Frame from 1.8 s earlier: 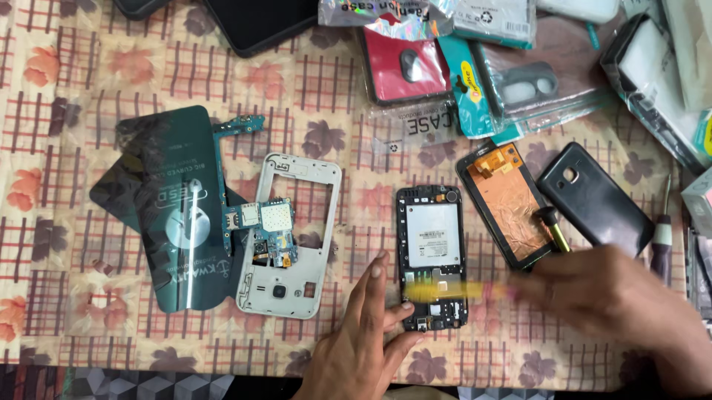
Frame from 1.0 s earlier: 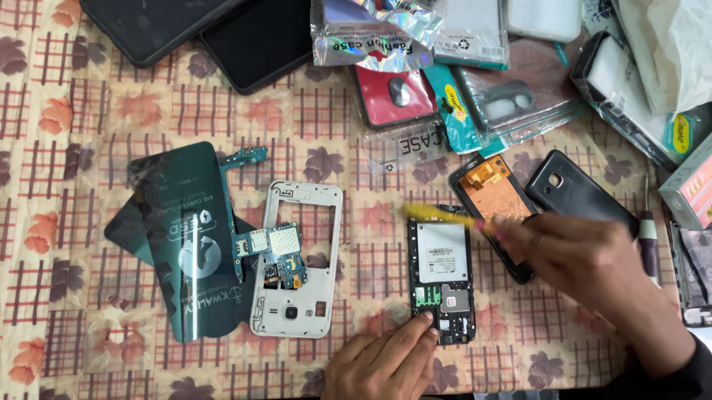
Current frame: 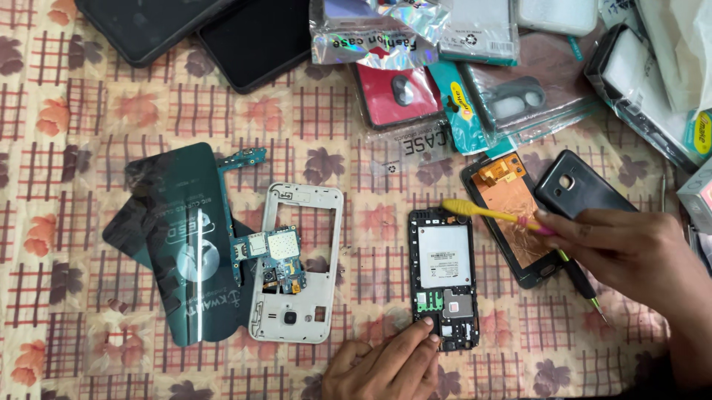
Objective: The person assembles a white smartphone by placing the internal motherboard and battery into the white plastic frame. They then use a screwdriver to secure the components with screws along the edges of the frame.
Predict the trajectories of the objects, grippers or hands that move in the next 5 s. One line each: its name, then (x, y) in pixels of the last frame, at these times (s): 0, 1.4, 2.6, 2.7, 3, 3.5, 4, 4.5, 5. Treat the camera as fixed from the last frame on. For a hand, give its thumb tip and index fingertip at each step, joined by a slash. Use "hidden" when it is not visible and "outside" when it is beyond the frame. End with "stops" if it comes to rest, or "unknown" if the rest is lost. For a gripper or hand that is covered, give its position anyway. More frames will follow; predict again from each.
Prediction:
yellow and pink toothbrush: (527, 223) (606, 166) stops
blue phone motherboard: (273, 247) (258, 244) (449, 302) stops
black phone chassis with white label: (443, 279) (428, 274) (447, 273) stops
left hand: (427, 352)/(427, 339) (272, 303)/(236, 226) (461, 375)/(459, 310) (459, 376)/(458, 313) (457, 373)/(457, 311) (453, 368)/(454, 312) (455, 357)/(446, 268) (455, 352)/(448, 269) (453, 351)/(446, 269)
right hand: (554, 243)/(549, 216) (511, 224)/(502, 202) (474, 236)/(475, 221) (472, 236)/(475, 221) (476, 236)/(477, 224) (488, 241)/(465, 225) (483, 237)/(466, 222) (483, 241)/(465, 222) (486, 254)/(460, 221)

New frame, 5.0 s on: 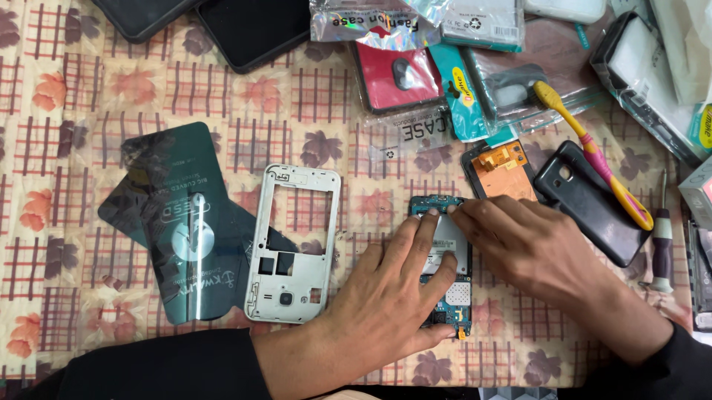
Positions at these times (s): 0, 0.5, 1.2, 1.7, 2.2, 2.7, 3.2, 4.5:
blue phone motherboard: (446, 293) (447, 294) (448, 294) (446, 295) (449, 289) (443, 279) (443, 278) (445, 286)
left hand: (446, 336)/(441, 255) (452, 337)/(447, 259) (451, 336)/(447, 260) (447, 341)/(448, 264) (444, 345)/(445, 251) (440, 333)/(439, 240) (440, 333)/(438, 242) (436, 316)/(438, 253)
right hand: (481, 243)/(456, 209) (488, 238)/(460, 216) (467, 235)/(462, 216) (486, 235)/(466, 207) (487, 241)/(463, 212) (480, 320)/(480, 309) (475, 324)/(482, 317) (471, 300)/(465, 286)

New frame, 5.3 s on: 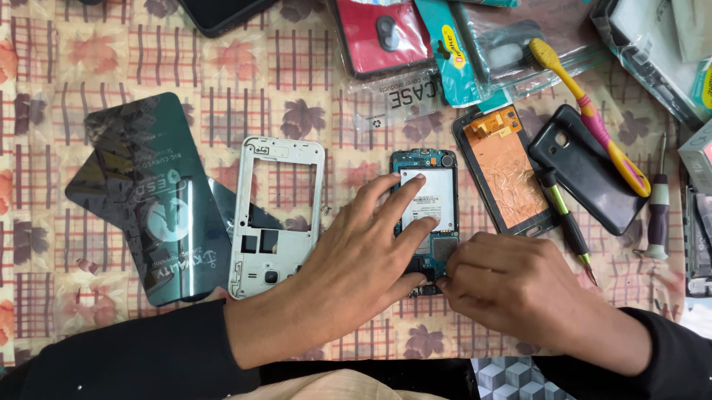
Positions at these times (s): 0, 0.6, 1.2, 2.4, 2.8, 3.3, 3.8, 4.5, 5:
blue phone motherboard: (433, 251) (424, 273) stops
white plastic phone frame: (277, 218) (277, 218) (277, 218) (273, 262) (285, 272) (307, 279) (439, 245) (438, 242) (423, 243)
black phone chassis with white label: (427, 219) (428, 225) (428, 225) (423, 233) (425, 237) (427, 238) (442, 231) stops
black and green screwdriver: (566, 220) (573, 227) (565, 205) (638, 193) stops
left hand: (421, 288)/(426, 220) (319, 210)/(316, 118) (326, 180)/(309, 129) (281, 323)/(331, 179) (270, 372)/(334, 217) (311, 377)/(347, 187) (416, 325)/(472, 178) (418, 333)/(450, 177) (392, 286)/(420, 165)
right hand: (449, 287)/(463, 284) (531, 224)/(546, 208) (520, 207)/(538, 161) (449, 324)/(449, 172) (449, 317)/(463, 173) (452, 322)/(468, 170) (510, 249)/(550, 128) (457, 264)/(475, 175) (449, 261)/(463, 156)

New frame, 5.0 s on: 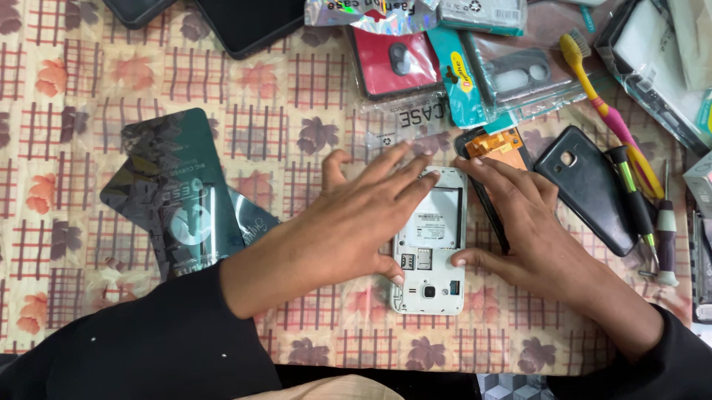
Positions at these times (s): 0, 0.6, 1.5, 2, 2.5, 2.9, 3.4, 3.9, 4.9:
blue phone motherboard: (425, 263) (425, 263) (425, 263) (425, 263) (425, 263) (425, 263) (425, 263) (422, 181) (427, 200)
white plastic phone frame: (429, 241) (434, 241) (455, 237) (477, 190) (463, 205) (474, 202) (417, 125) (389, 192) (382, 160)
black phone chassis with white label: (432, 232) (434, 232) (428, 235) (428, 235) (428, 235) (428, 235) (428, 235) (428, 247) (442, 219)
left hand: (399, 287)/(431, 173) (406, 285)/(430, 172) (425, 192)/(415, 105) (452, 253)/(438, 230) (449, 224)/(446, 207) (456, 220)/(476, 180) (348, 116)/(350, 78) (389, 142)/(373, 84) (331, 119)/(318, 80)
right hand: (455, 266)/(471, 165) (453, 269)/(460, 151) (476, 326)/(504, 160) (448, 283)/(555, 154) (506, 231)/(516, 201) (528, 211)/(545, 188) (502, 225)/(471, 192) (440, 255)/(410, 229) (455, 227)/(469, 164)

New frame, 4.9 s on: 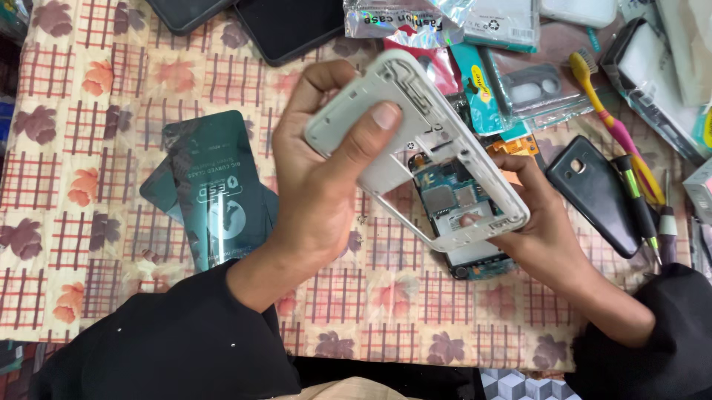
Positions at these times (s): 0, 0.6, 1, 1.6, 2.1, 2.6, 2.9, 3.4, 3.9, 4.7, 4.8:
blue phone motherboard: (451, 196) (448, 220) (449, 221) (450, 221) (446, 216) (443, 222) (443, 222) hidden hidden hidden hidden
white plastic phone frame: (419, 156) (363, 103) (350, 107) (353, 115) (366, 126) (409, 206) (438, 237) (452, 258) stops
black phone chassis with white label: (459, 216) (457, 244) (454, 245) (454, 247) (454, 243) (442, 252) (447, 260) stops
left hand: (376, 117)/(357, 82) (303, 75)/(298, 58) (318, 71)/(309, 60) (325, 83)/(313, 69) (354, 97)/(341, 84) (422, 165)/(409, 132) (452, 188)/(424, 162) (452, 213)/(447, 164) (441, 259)/(447, 193) (438, 263)/(440, 162) (436, 257)/(441, 167)
right hand: (469, 224)/(483, 164) (475, 234)/(484, 190) (463, 248)/(474, 187) (469, 248)/(463, 210) (471, 246)/(454, 219) (485, 242)/(469, 216) (488, 287)/(476, 242) (496, 282)/(494, 197) (484, 279)/(480, 196) (498, 266)/(496, 188) (490, 269)/(484, 191)

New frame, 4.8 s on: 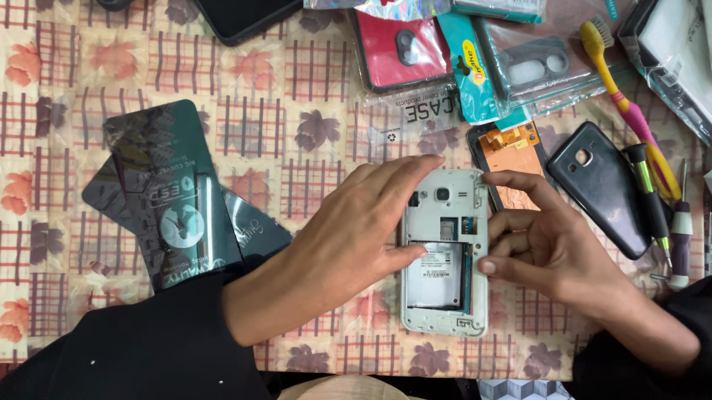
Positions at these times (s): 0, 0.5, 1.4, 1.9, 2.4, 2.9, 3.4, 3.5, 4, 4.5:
white plastic phone frame: (445, 251) (440, 255) (439, 260) (441, 245) (435, 250) (441, 254) (442, 260) (446, 261) (451, 273) (464, 265)
black phone chassis with white label: (437, 264) (438, 266) (439, 272) (440, 254) (437, 260) (446, 271) (448, 287) (453, 289) (477, 303) (479, 294)
left hand: (426, 256)/(432, 157) (423, 252)/(437, 178) (416, 257)/(425, 203) (403, 281)/(424, 188) (421, 318)/(427, 198) (431, 260)/(437, 174) (432, 261)/(441, 175) (435, 262)/(448, 190) (444, 266)/(476, 201) (456, 269)/(458, 212)
right hand: (485, 267)/(481, 181) (472, 277)/(464, 200) (463, 327)/(446, 309) (476, 342)/(443, 306) (469, 328)/(442, 310) (465, 251)/(458, 219) (464, 256)/(492, 153) (474, 252)/(492, 163) (466, 277)/(518, 222) (555, 236)/(584, 146)

